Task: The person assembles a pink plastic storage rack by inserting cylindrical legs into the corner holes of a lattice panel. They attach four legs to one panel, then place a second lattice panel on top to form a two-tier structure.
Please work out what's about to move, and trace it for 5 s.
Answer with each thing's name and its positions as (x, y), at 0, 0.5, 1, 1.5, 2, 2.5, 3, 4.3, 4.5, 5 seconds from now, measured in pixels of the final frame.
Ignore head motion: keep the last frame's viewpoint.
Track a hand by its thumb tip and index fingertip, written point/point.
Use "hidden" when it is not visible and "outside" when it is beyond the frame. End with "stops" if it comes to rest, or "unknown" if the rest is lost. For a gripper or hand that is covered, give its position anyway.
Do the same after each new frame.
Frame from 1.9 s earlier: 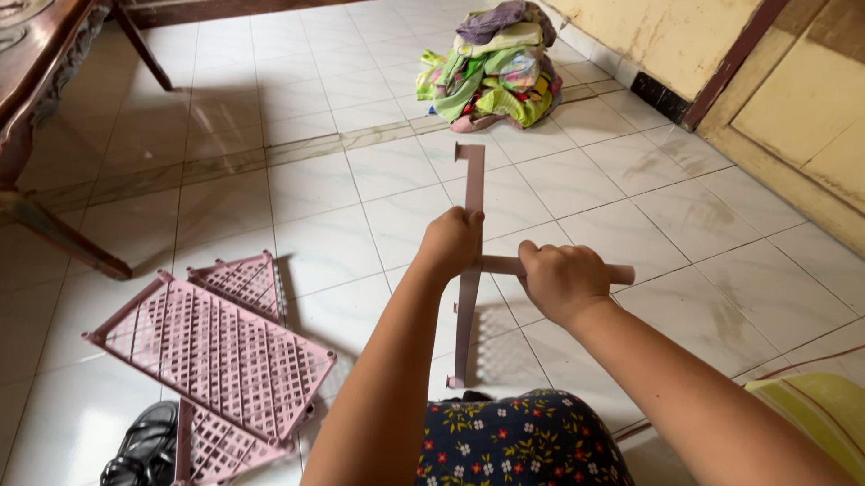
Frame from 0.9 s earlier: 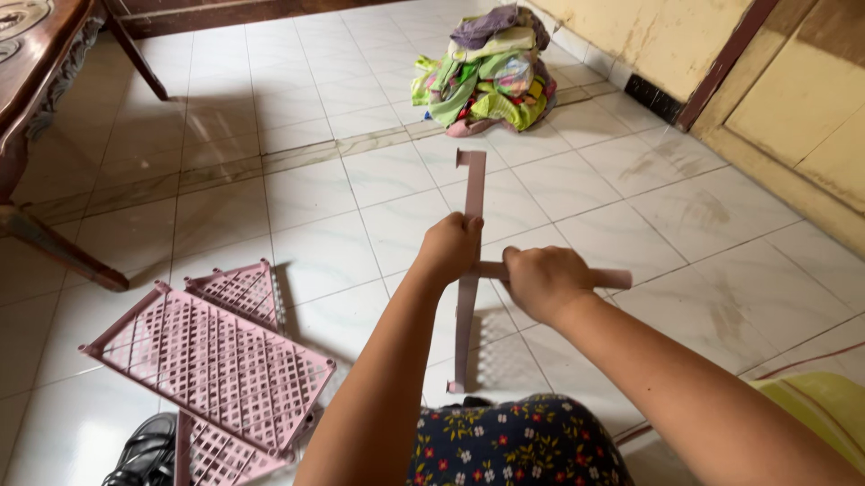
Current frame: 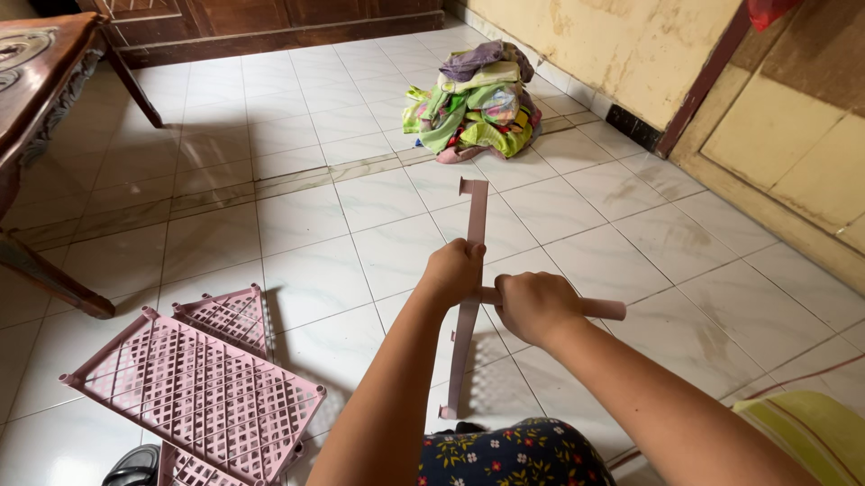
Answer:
pink lattice panel: (469, 304) (452, 302) (453, 300) (463, 302) (467, 304) (459, 305) (456, 305) (569, 318) (592, 324) (589, 330)
pink cylindrical leg: (551, 302) (526, 291) (532, 294) (544, 297) (551, 304) (544, 295) (534, 295) (524, 376) (545, 385) (538, 394)
left hand: (479, 246)/(473, 262) (452, 238)/(446, 256) (459, 242)/(455, 256) (474, 246)/(463, 256) (480, 248)/(470, 263) (466, 243)/(463, 254) (466, 244)/(454, 259) (533, 300)/(517, 280) (557, 301)/(537, 279) (566, 303)/(542, 273)
right hand: (506, 304)/(512, 307) (500, 285)/(500, 279) (511, 297)/(518, 297) (488, 291)/(497, 293) (478, 316)/(492, 314) (500, 290)/(509, 291) (481, 310)/(496, 308) outside outside outside

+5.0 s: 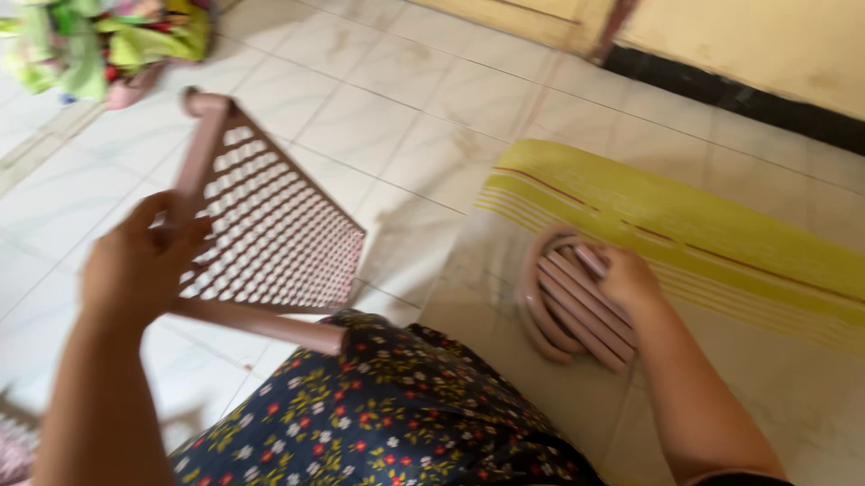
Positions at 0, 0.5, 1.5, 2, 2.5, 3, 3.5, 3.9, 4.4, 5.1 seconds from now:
pink lattice panel: (270, 229) (234, 258) (196, 274) (213, 268) (210, 270) (205, 270) (202, 262) (202, 267) (202, 267) (198, 280)
pink cylindrical leg: (257, 323) (216, 362) (206, 374) (232, 353) (254, 347) (253, 355) (257, 345) (260, 351) (257, 351) (234, 367)
pink cylindrical leg: (595, 263) (570, 194) (299, 194) (277, 169) (266, 162) (269, 169) (258, 161) (277, 168) (269, 166) (248, 174)
left hand: (213, 224)/(178, 205) (190, 231)/(164, 225) (182, 224)/(155, 217) (191, 215)/(169, 207) (188, 210)/(161, 175) (175, 218)/(165, 193) (181, 205)/(163, 180) (177, 212)/(159, 184) (178, 208)/(161, 183) (178, 218)/(160, 197)
right hand: (607, 282)/(599, 253) (546, 183)/(551, 168) (297, 209)/(307, 198) (287, 188)/(279, 160) (281, 175)/(255, 145) (260, 186)/(272, 171) (257, 180)/(268, 157) (246, 177)/(279, 186) (245, 179)/(274, 166) (229, 188)/(243, 160)

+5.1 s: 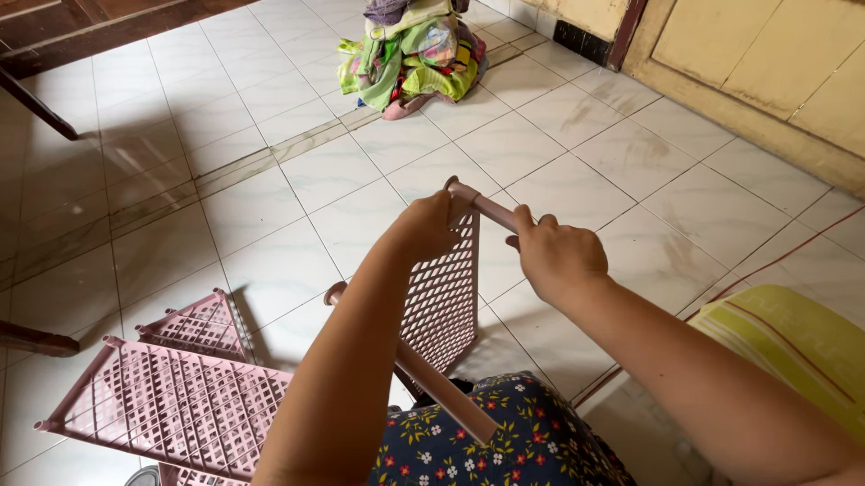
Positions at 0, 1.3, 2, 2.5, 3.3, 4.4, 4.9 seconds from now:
pink cylindrical leg: (435, 383) (455, 378) (454, 383) (451, 384) (452, 387) (457, 384) (452, 380)
right hand: (515, 238)/(533, 219) (498, 217)/(534, 245) (491, 228)/(525, 240) (508, 239)/(529, 225) (507, 241)/(523, 217) (513, 232)/(542, 234) (513, 240)/(521, 210)

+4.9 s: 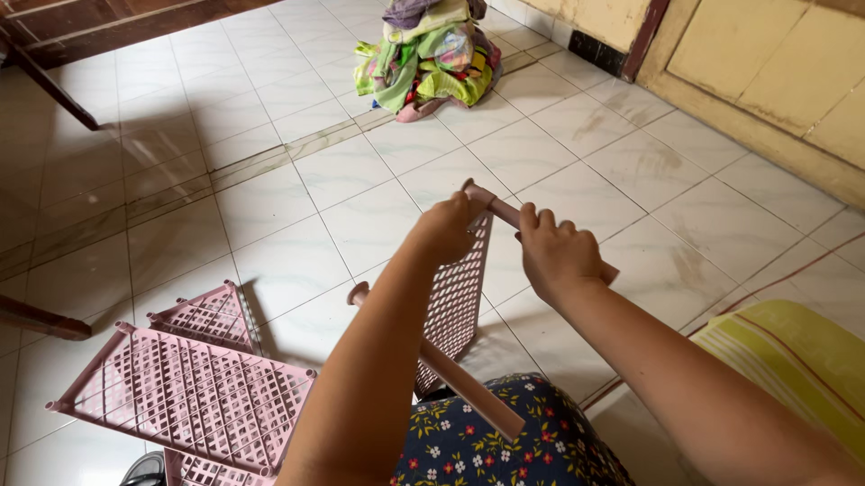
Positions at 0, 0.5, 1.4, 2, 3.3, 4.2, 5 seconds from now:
pink lattice panel: (456, 290) (453, 290) (455, 291) (453, 295) (447, 211) (496, 104) (497, 213)
pink cylindrical leg: (458, 378) (463, 383) (461, 378) (458, 381) (353, 385) (455, 247) (558, 287)
pink cylindrical leg: (551, 239) (544, 236) (538, 228) (545, 238) (459, 262) (521, 322) (518, 361)
left hand: (463, 235)/(461, 209) (465, 237)/(461, 212) (467, 237)/(459, 212) (465, 235)/(461, 214) (386, 232)/(360, 219) (419, 267)/(403, 220) (497, 222)/(472, 213)
right hand: (525, 241)/(535, 213) (502, 212)/(528, 244) (499, 216)/(525, 235) (521, 242)/(550, 237) (563, 233)/(545, 257) (477, 247)/(494, 184) (471, 322)/(487, 277)

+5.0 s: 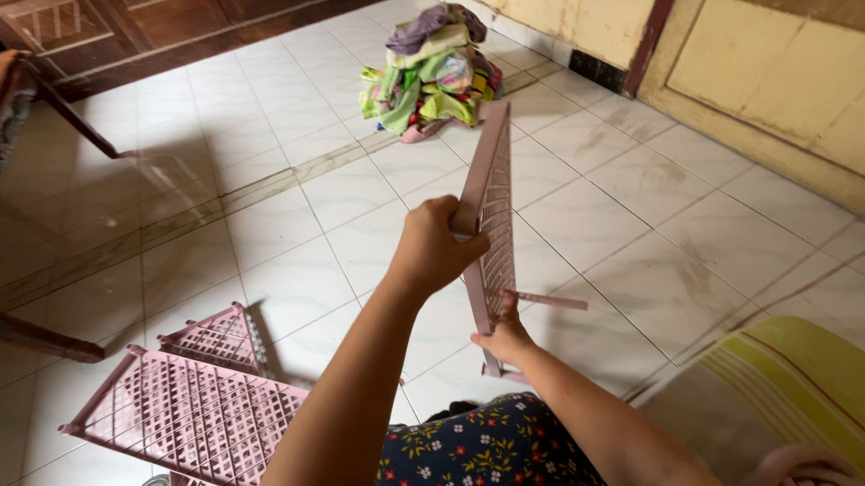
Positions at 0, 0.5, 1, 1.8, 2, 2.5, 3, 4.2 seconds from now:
pink lattice panel: (489, 229) (487, 260) (481, 273) (498, 265) (491, 265) (492, 257) (489, 257) (477, 256)
pink cylindrical leg: (551, 301) (531, 316) (553, 332) (550, 327) (536, 326) (534, 325) (531, 323) (520, 309)
pink cylindrical leg: (514, 375) (510, 385) (528, 402) (509, 388) (499, 388) (493, 384) (491, 385) (505, 379)
pink cylindrical leg: hidden hidden outside outside (639, 360) (537, 287) (538, 284) (537, 273)
left hand: (481, 238)/(457, 230) (478, 270)/(466, 254) (442, 223)/(437, 237) (478, 238)/(469, 237) (482, 218)/(474, 234) (472, 220)/(464, 239) (475, 234)/(468, 234) (470, 229)/(466, 244)
right hand: (471, 338)/(486, 293) (535, 348)/(545, 293) outside outside (638, 379)/(627, 351) (555, 310)/(542, 271) (536, 299)/(534, 265) (514, 266)/(543, 282)

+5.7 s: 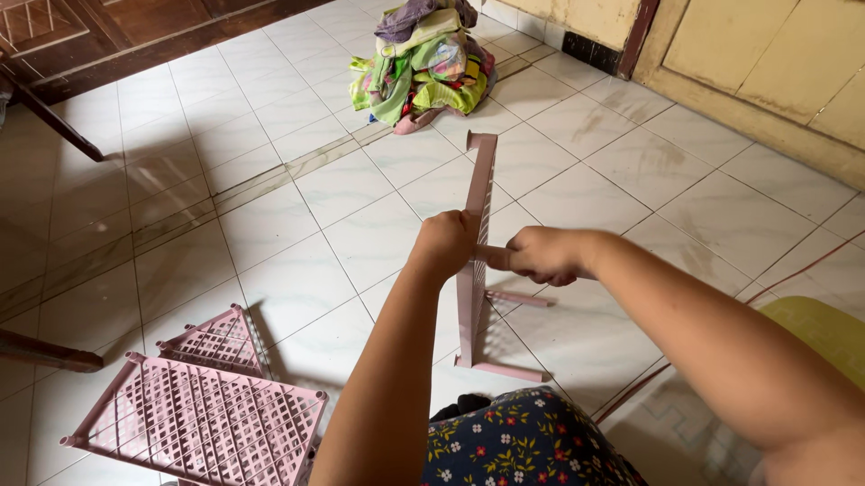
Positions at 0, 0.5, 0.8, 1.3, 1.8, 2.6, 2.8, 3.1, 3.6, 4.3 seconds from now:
pink cylindrical leg: (534, 263) (553, 262) (539, 259) (552, 258) (544, 255) (539, 262) (543, 255) stops
left hand: (469, 214)/(463, 239) (471, 213)/(468, 238) (474, 212)/(469, 235) (474, 209)/(472, 228) (460, 203)/(459, 226) stops
right hand: (488, 263)/(522, 274) (500, 267)/(526, 260) (492, 265)/(512, 275) (498, 261)/(527, 255) (501, 260)/(516, 247) (493, 258)/(513, 251) (495, 261)/(518, 250) (494, 260)/(520, 261) stops

